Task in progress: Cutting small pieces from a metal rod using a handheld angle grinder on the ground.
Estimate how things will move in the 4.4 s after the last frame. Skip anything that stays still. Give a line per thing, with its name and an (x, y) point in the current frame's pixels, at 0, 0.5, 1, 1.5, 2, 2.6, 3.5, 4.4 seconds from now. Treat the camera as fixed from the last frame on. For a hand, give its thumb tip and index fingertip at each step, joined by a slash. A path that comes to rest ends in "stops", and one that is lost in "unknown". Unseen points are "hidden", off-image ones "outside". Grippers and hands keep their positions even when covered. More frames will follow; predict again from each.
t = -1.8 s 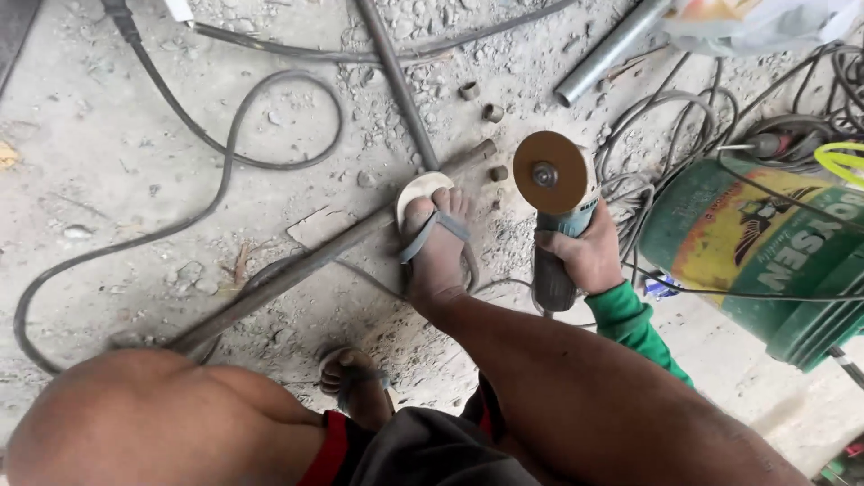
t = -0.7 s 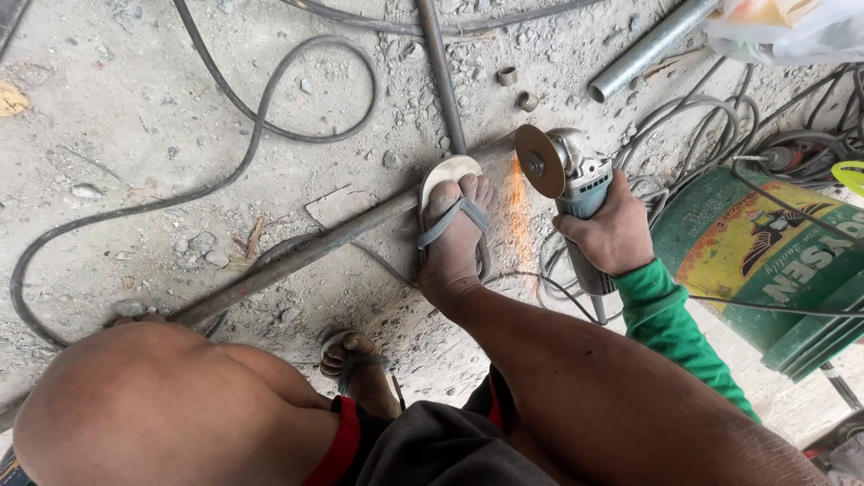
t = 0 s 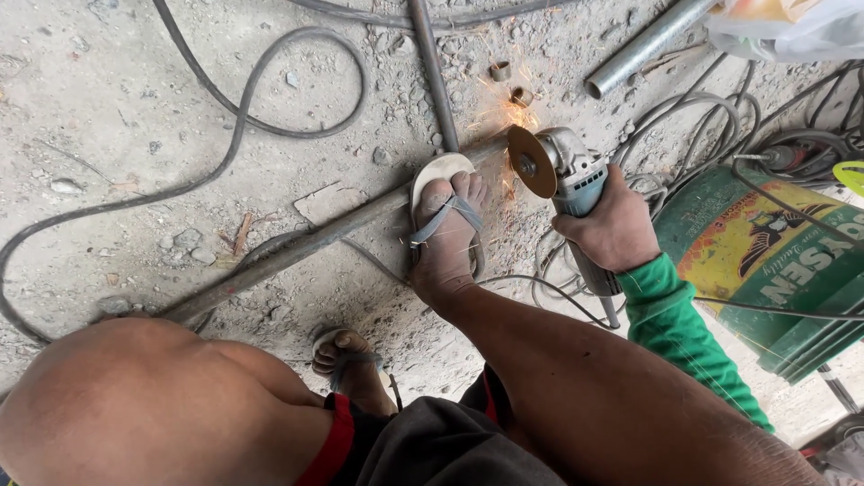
left hand: (318, 446)/(294, 443) (300, 433)/(295, 453) (297, 437)/(294, 452) (307, 446)/(298, 449) (326, 422)/(304, 410) (329, 409)/(309, 415) (300, 430)/(291, 439) (318, 438)/(297, 423)
right hand: (561, 225)/(593, 183) (562, 221)/(591, 179) (560, 213)/(589, 169) (574, 206)/(605, 154) (562, 219)/(591, 180) (556, 216)/(592, 179) (557, 215)/(594, 177) (576, 211)/(606, 166)

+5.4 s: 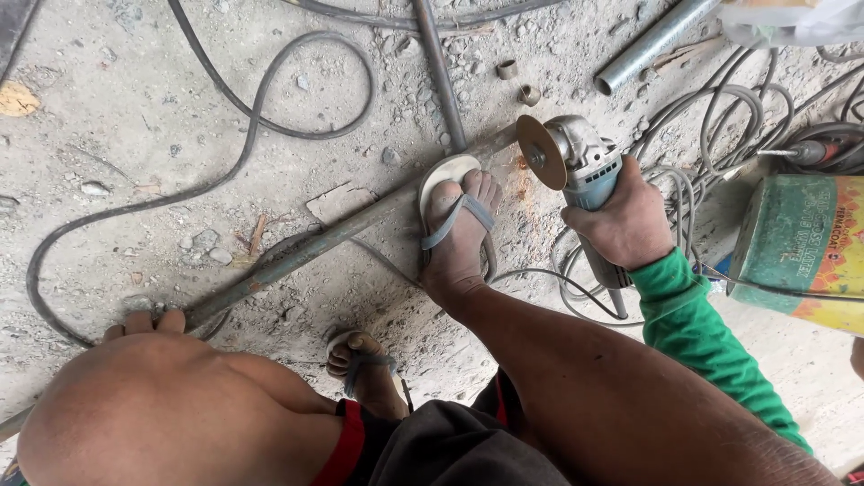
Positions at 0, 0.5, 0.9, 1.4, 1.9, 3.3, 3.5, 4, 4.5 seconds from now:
left hand: (331, 417)/(313, 404) (346, 428)/(303, 407) (332, 427)/(297, 416) (324, 426)/(300, 403) (326, 425)/(306, 410) (316, 432)/(309, 413) (315, 422)/(300, 410) (324, 430)/(291, 410) (336, 426)/(295, 409)
right hand: (572, 216)/(601, 174) (570, 213)/(603, 171) (568, 212)/(604, 167) (568, 214)/(604, 170) (574, 211)/(614, 175) (568, 213)/(598, 169) (567, 212)/(602, 166) (567, 209)/(601, 164) (594, 201)/(627, 157)

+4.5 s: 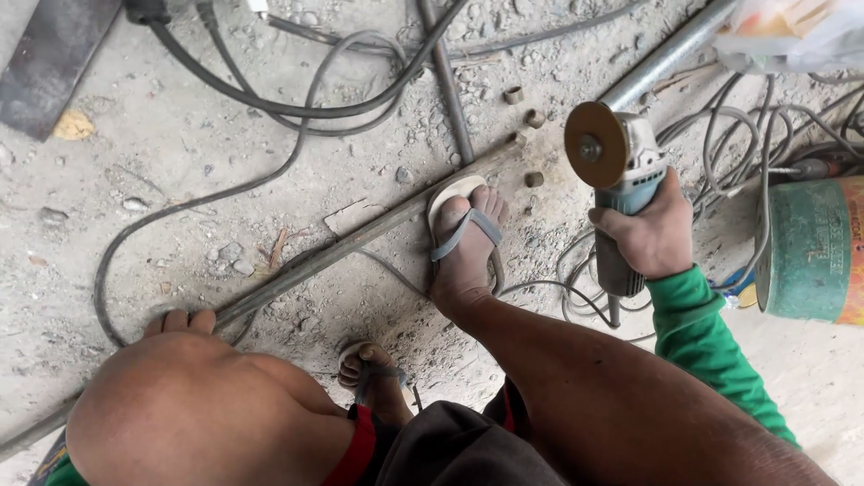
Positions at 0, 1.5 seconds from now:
left hand: (358, 422)/(317, 409) (377, 416)/(364, 430)
right hand: (600, 217)/(631, 175) (571, 248)/(601, 216)

